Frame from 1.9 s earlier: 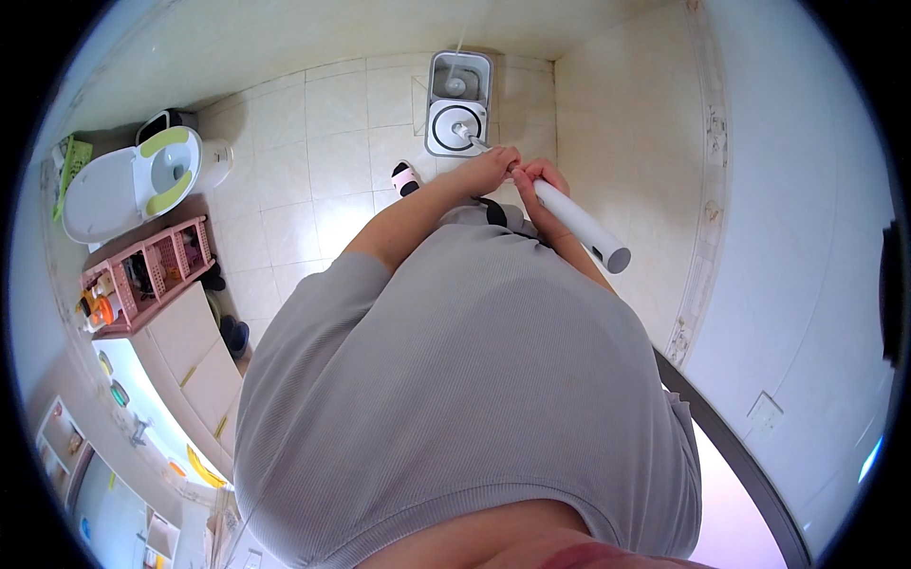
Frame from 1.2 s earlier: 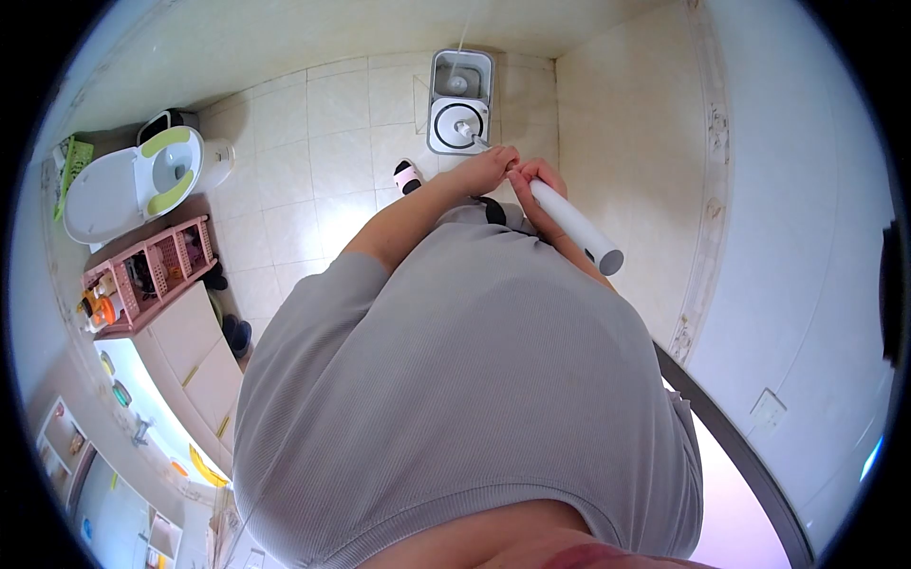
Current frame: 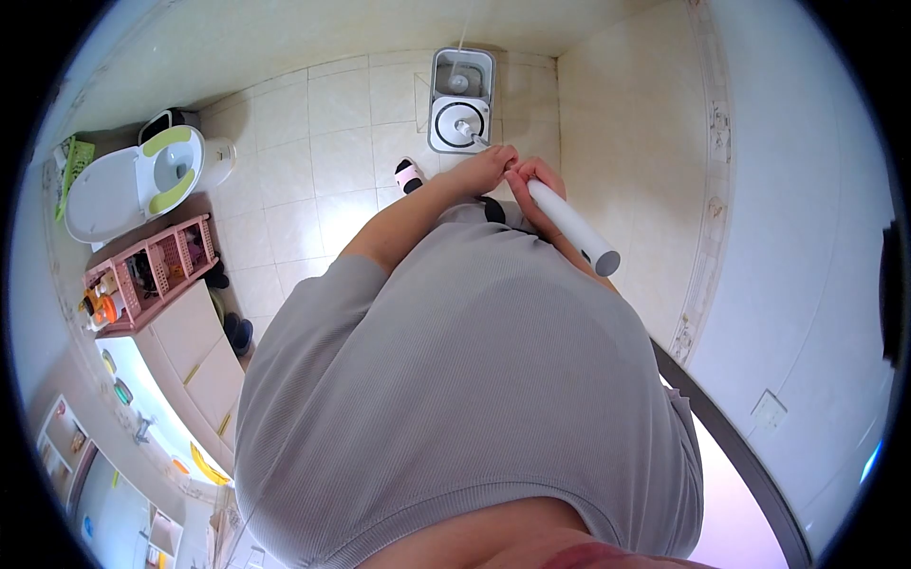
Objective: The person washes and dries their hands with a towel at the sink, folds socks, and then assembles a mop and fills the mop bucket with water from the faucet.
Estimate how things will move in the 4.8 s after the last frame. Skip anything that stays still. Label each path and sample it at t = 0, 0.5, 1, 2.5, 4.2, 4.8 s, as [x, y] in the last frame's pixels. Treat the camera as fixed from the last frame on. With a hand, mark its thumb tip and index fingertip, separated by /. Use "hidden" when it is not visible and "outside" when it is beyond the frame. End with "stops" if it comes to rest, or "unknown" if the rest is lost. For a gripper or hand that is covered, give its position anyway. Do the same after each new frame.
left hand: [508, 172]/[512, 163] [512, 169]/[514, 160] [515, 170]/[517, 159] [505, 173]/[509, 163] [507, 173]/[511, 162] [515, 49]/[524, 39]

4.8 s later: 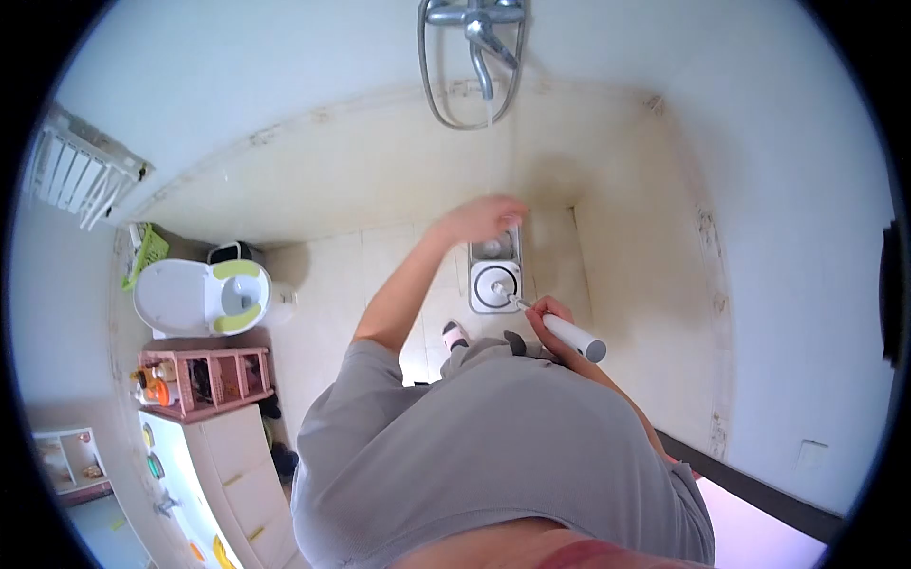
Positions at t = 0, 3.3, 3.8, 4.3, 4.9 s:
spin mop with white handle: [544, 317] hidden hidden hidden [488, 142]

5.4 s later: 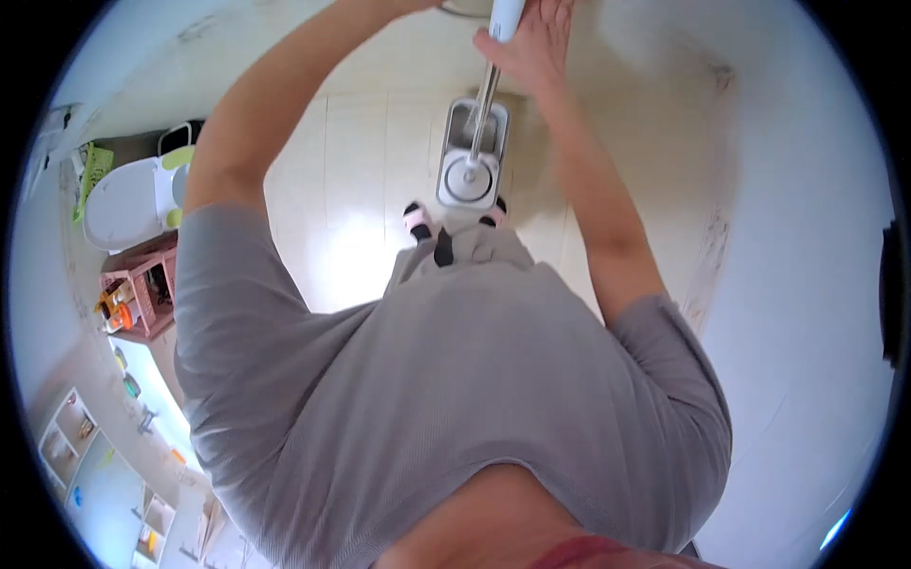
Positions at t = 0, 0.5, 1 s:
spin mop with white handle: [500, 97] [507, 119] [511, 292]

